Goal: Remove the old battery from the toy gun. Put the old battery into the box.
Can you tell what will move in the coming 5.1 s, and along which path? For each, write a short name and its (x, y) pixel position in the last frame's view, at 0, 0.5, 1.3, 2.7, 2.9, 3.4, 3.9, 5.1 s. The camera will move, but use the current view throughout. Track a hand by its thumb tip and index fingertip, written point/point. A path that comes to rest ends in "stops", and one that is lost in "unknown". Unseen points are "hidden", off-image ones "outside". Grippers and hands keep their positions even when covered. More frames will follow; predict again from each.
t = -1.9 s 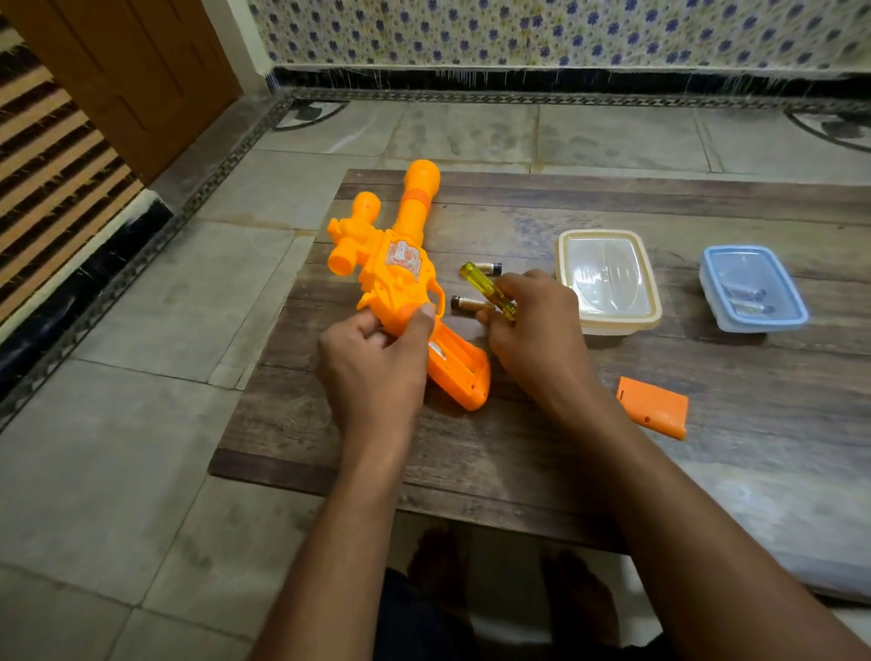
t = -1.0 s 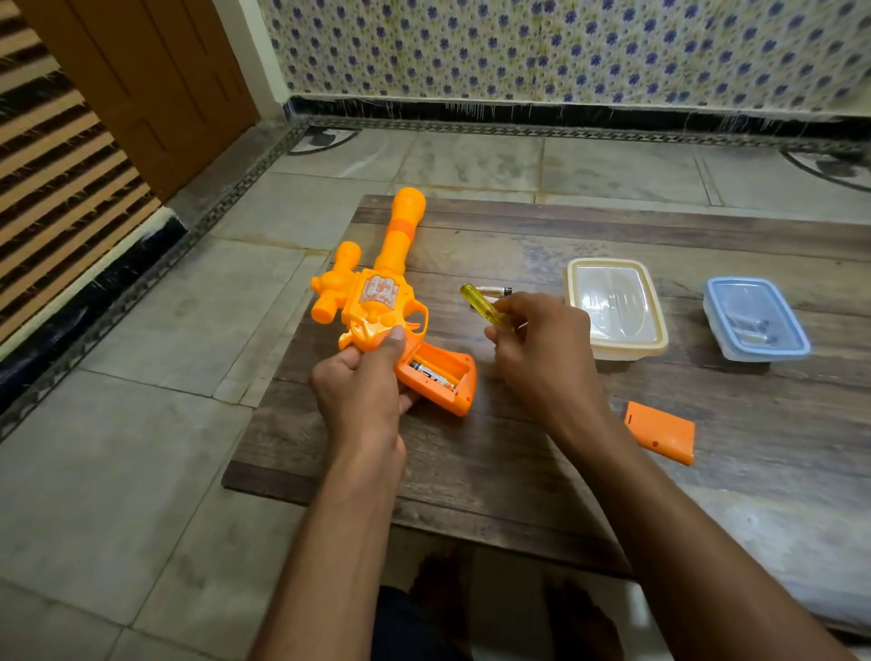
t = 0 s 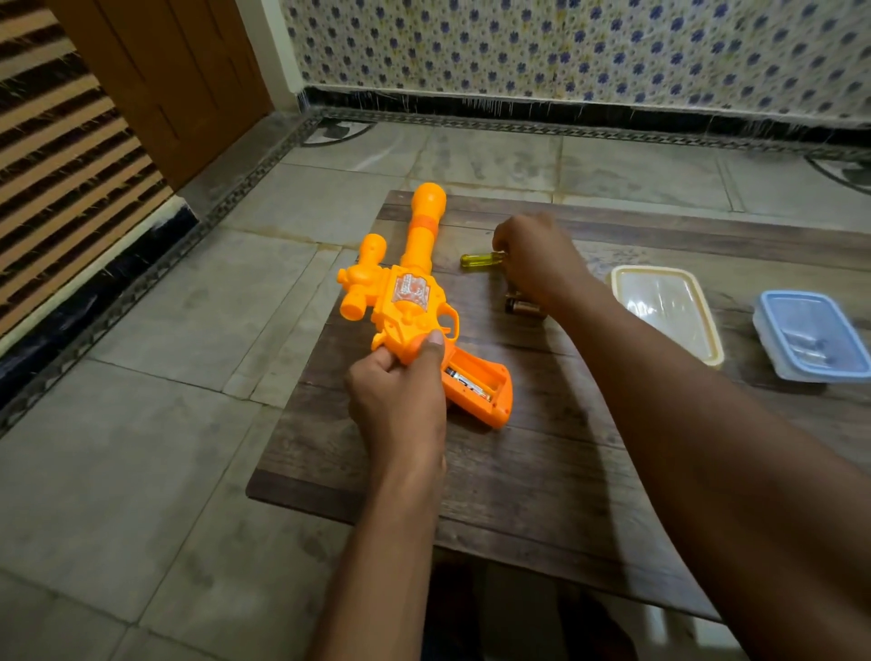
orange toy gun: (410, 301) (419, 290) (524, 279) (406, 317) (404, 321) (407, 322) (410, 325) (422, 322)
AA battery: (470, 384) (470, 384) hidden (520, 333) (517, 334) (516, 334) (519, 332) (592, 317)
clear lid with cream rim: (667, 312) (667, 312) (667, 312) (667, 312) (667, 312) (667, 312) (667, 312) (671, 287)
left hand: (440, 333)/(438, 339) (457, 341)/(452, 328) (546, 338)/(497, 300) (447, 357)/(441, 369) (444, 360)/(434, 373) (441, 362)/(430, 377) (441, 361)/(422, 397) (622, 327)/(644, 299)
right hand: (528, 259)/(505, 249) (504, 307)/(491, 311) (509, 369)/(488, 344) (535, 334)/(532, 332) (531, 334)/(526, 322) (534, 337)/(526, 329) (536, 338)/(527, 326) (742, 315)/(743, 277)

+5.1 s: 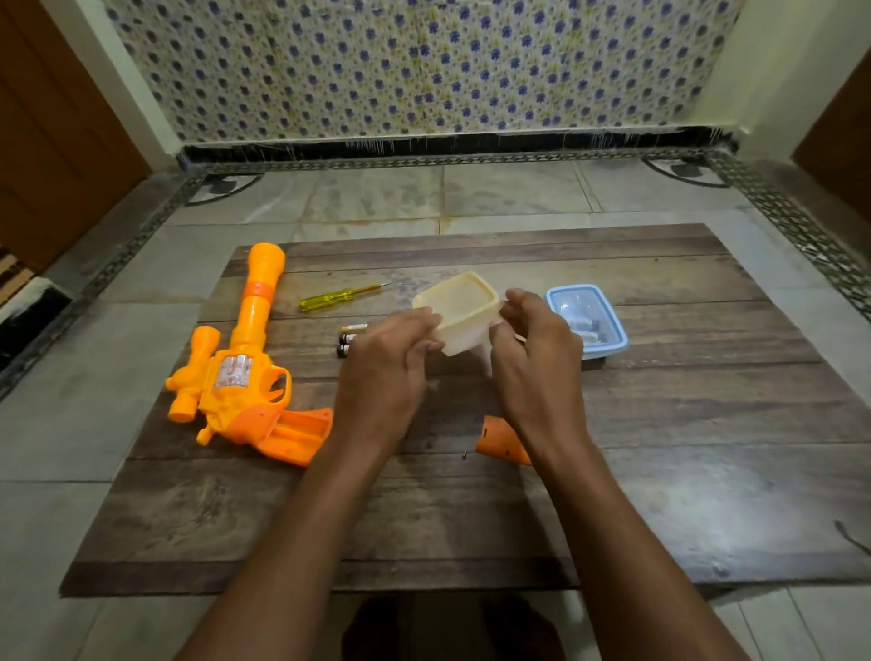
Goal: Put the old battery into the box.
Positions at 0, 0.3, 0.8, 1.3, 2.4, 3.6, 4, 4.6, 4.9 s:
clear lid with cream rim: (456, 301) (467, 296) (468, 292) (446, 296) (373, 313) (358, 309) (390, 250) (481, 265) (481, 267)
larger white plastic box: (464, 323) (479, 314) (481, 311) (467, 320) (455, 327) (467, 325) stops
left hand: (422, 343)/(435, 316) (437, 324)/(442, 305) (438, 318)/(444, 311) (445, 304)/(444, 292) (317, 257)/(344, 298) (302, 269)/(329, 285) (328, 229)/(353, 247) (441, 253)/(427, 241) (427, 265)/(426, 260)
right hand: (501, 317)/(503, 284) (450, 338)/(494, 274) (445, 327)/(487, 282) (443, 336)/(466, 280) (459, 362)/(478, 288) (418, 359)/(494, 362) (470, 330)/(502, 317) (492, 337)/(506, 309) (489, 335)/(505, 310)

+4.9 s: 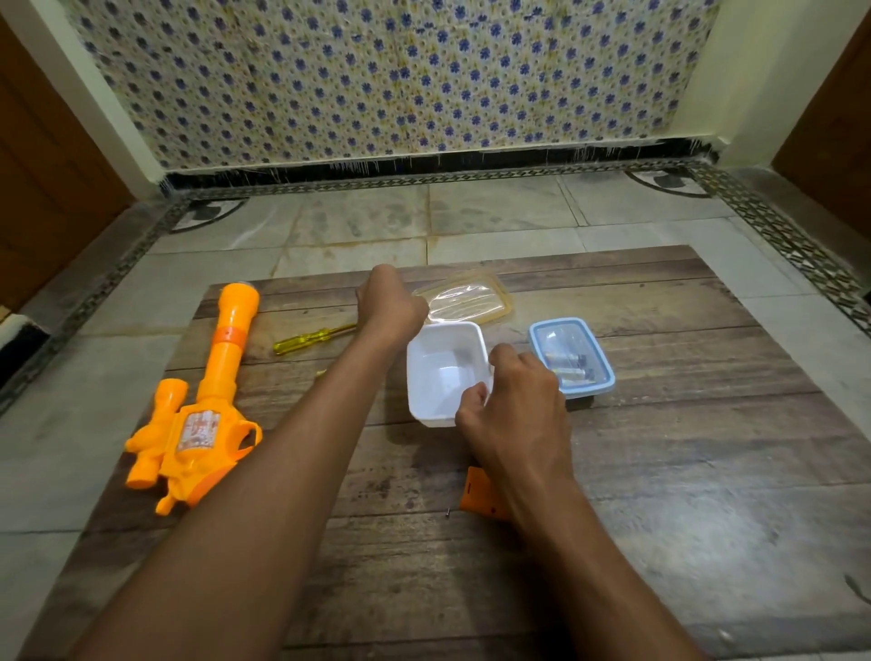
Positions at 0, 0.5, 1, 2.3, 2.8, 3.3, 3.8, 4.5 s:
AA battery: (336, 396) (336, 396) hidden (452, 384) (431, 387) (430, 406) stops
AA battery: (337, 385) (337, 385) hidden (457, 376) (447, 379) (441, 377) (434, 377) (434, 377)
AA battery: (321, 381) (321, 381) hidden hidden (450, 368) stops
clear lid with cream rim: (463, 301) (464, 301) (464, 301) (464, 301) (464, 301) (464, 301) (467, 300) (445, 281)
left hand: (406, 302)/(405, 296) (350, 408)/(350, 356) (376, 381)/(370, 362) (445, 378)/(449, 354) (435, 380)/(447, 346) (431, 360)/(447, 353) (412, 314)/(431, 317) (403, 293)/(419, 295)
right hand: (471, 379)/(487, 351) (467, 377)/(485, 354) (481, 372)/(490, 365) (468, 379)/(477, 369) (467, 378)/(478, 362) (468, 378)/(477, 364) (465, 372)/(478, 358) (465, 367)/(480, 352)

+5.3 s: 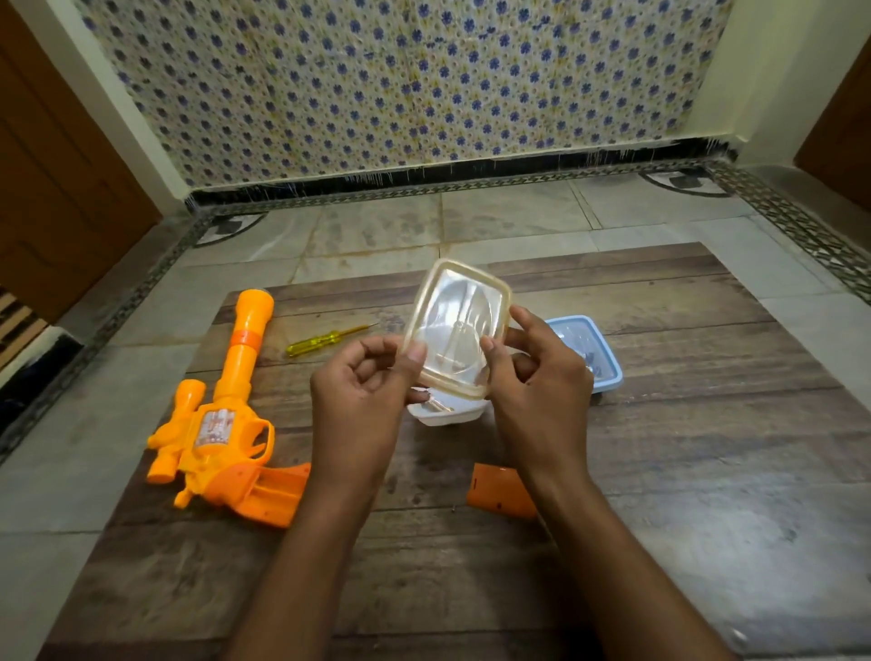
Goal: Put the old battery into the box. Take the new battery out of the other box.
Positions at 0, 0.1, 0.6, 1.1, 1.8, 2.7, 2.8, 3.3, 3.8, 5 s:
clear lid with cream rim: (457, 327) (450, 331) (437, 351) (447, 360) (409, 367) (436, 399) (433, 400) (423, 379) (458, 362) (480, 343)
larger white plastic box: (448, 398) (448, 398) (448, 398) (441, 374) (405, 376) (429, 407) (425, 407) (417, 389) (455, 373) (481, 358)
smaller white plastic box: (591, 363) (591, 363) (591, 363) (591, 363) (591, 363) (591, 363) (591, 363) (591, 363) (591, 363) (573, 365)
bunch of AA batteries: (575, 363) (575, 363) (575, 363) (575, 363) (575, 363) (575, 363) (575, 363) (575, 363) (575, 363) (574, 343)
left hand: (417, 345)/(409, 348) (410, 350)/(403, 356) (417, 371)/(409, 394) (433, 384)/(423, 399) (387, 332)/(389, 339) (393, 330)/(412, 390) (388, 328)/(409, 386) (375, 325)/(413, 363) (453, 386)/(449, 380) (457, 362)/(460, 381)
right hand: (490, 336)/(506, 298) (483, 335)/(493, 303) (470, 348)/(473, 333) (483, 356)/(482, 351) (464, 364)/(458, 334) (468, 313)/(464, 388) (463, 313)/(456, 389) (451, 337)/(452, 370) (482, 345)/(493, 342) (604, 351)/(616, 345)

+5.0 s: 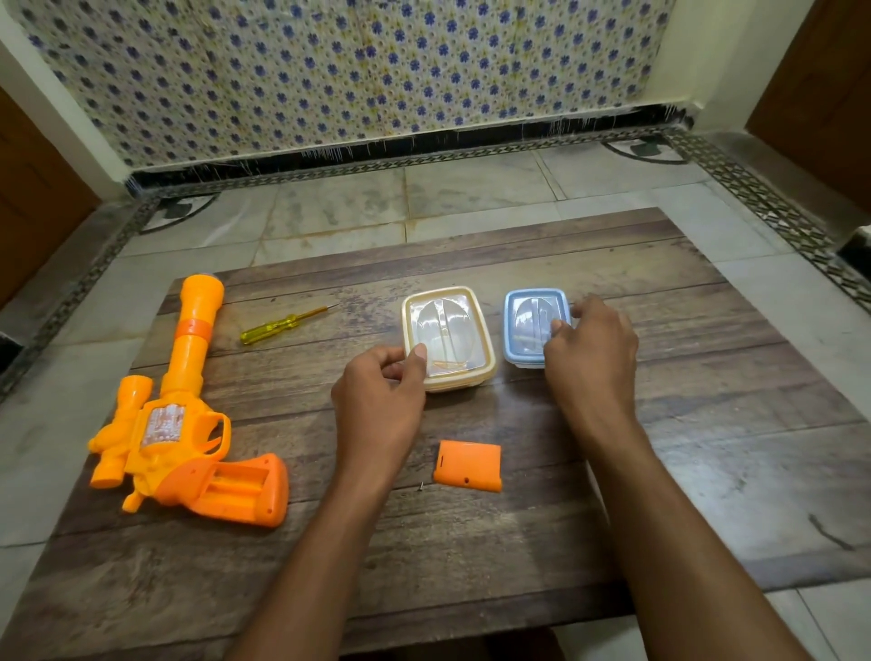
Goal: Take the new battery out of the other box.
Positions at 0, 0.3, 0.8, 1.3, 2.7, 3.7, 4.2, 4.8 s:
blue plastic lid: (536, 324) (538, 291) (405, 337) (339, 345) (333, 324) (326, 330) (421, 281) (548, 304)
smaller white plastic box: (536, 337) (538, 305) (402, 353) (342, 357) (348, 358) (319, 361) (335, 363) (362, 344)
bunch of AA batteries: (533, 314) (535, 309) (395, 359) hidden hidden hidden (327, 371) (353, 350)
left hand: (418, 340)/(423, 360) (375, 327)/(383, 329) (349, 321)/(382, 303) (290, 322)/(366, 327) (294, 312)/(343, 317) (300, 317)/(357, 326) (321, 317)/(370, 341) (344, 307)/(389, 318)
right hand: (566, 320)/(577, 314) (576, 283)/(579, 267) (432, 327)/(435, 318) (341, 364)/(342, 348) (389, 342)/(363, 322) (381, 336)/(356, 324) (482, 273)/(471, 259) (544, 312)/(598, 294)

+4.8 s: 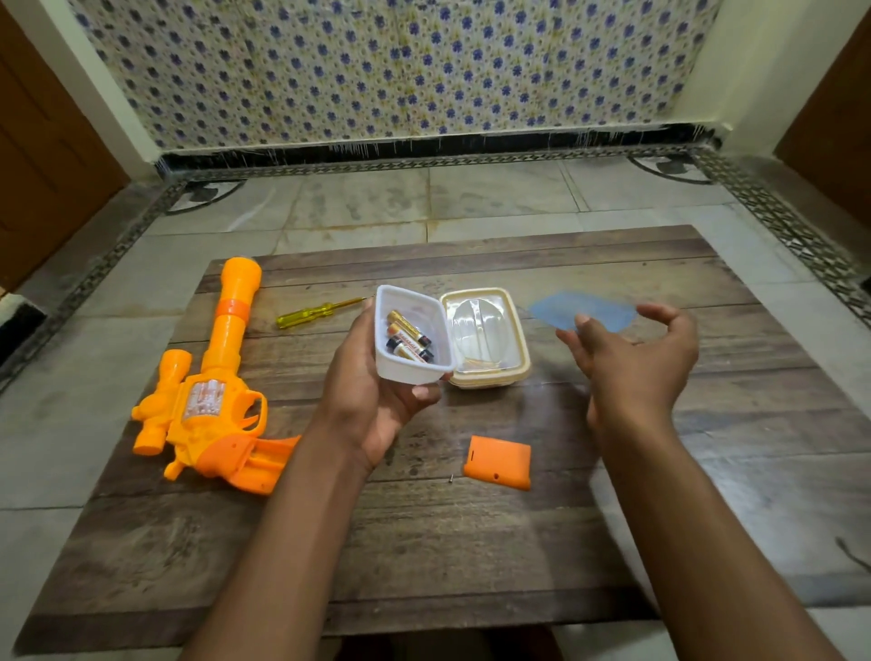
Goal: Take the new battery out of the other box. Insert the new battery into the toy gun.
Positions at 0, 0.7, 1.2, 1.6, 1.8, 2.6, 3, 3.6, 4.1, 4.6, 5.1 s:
blue plastic lid: (582, 312) (561, 320) (555, 328) (557, 325) (565, 329) stops
smaller white plastic box: (412, 335) (420, 339) (416, 339) (418, 341) (419, 340) (554, 311) (533, 323) (616, 396) stops
bunch of AA batteries: (407, 339) (414, 343) (410, 344) (411, 345) (412, 342) (556, 345) (624, 347) (691, 340) (667, 331) (473, 326) (358, 375)
left hand: (391, 298)/(438, 312) (398, 305)/(444, 315) (394, 307)/(438, 316) (395, 304)/(439, 314) (390, 297)/(439, 310) (548, 274)/(539, 293) (486, 270)/(523, 284) (602, 359)/(599, 373) (591, 351)/(585, 355) (363, 335)/(367, 332) (239, 411)/(163, 402)
right hand: (580, 319)/(635, 305) (578, 335)/(598, 345) (563, 341)/(568, 322) (547, 362)/(550, 339) (547, 355)/(566, 329) (562, 313)/(526, 301) (623, 312)/(611, 294) (686, 314)/(683, 320) (667, 287)/(654, 306) (437, 332)/(452, 343) (346, 358)/(340, 383)

